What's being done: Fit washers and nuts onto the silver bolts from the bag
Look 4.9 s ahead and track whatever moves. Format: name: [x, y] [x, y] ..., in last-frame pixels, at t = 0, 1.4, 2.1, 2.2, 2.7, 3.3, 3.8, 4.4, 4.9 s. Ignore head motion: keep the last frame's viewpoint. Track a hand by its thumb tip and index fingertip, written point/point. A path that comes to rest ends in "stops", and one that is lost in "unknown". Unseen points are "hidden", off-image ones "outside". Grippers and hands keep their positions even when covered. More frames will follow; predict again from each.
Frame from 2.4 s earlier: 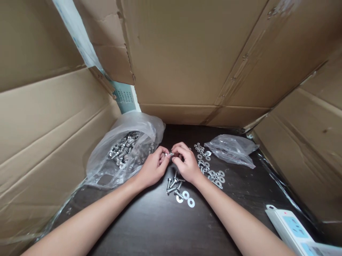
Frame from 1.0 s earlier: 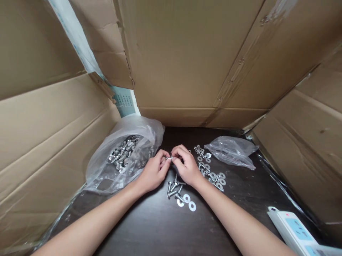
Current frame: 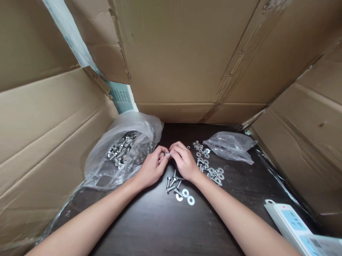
right hand: [172, 151]/[171, 158] [173, 151]/[173, 158] [173, 148]/[173, 159] [173, 148]/[173, 159] [173, 151]/[174, 161] [178, 144]/[187, 158] [182, 147]/[181, 154] [185, 156]/[181, 160] [182, 155]/[181, 160]

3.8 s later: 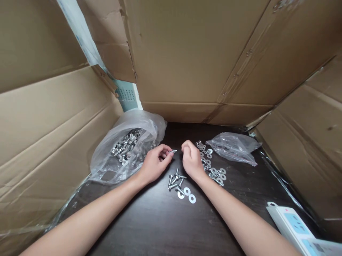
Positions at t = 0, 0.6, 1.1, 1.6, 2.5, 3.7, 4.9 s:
right hand: [185, 147]/[184, 153] [187, 155]/[183, 159] [185, 154]/[184, 159] [175, 148]/[178, 157] [174, 147]/[178, 159] [176, 149]/[181, 160] [176, 149]/[179, 160]

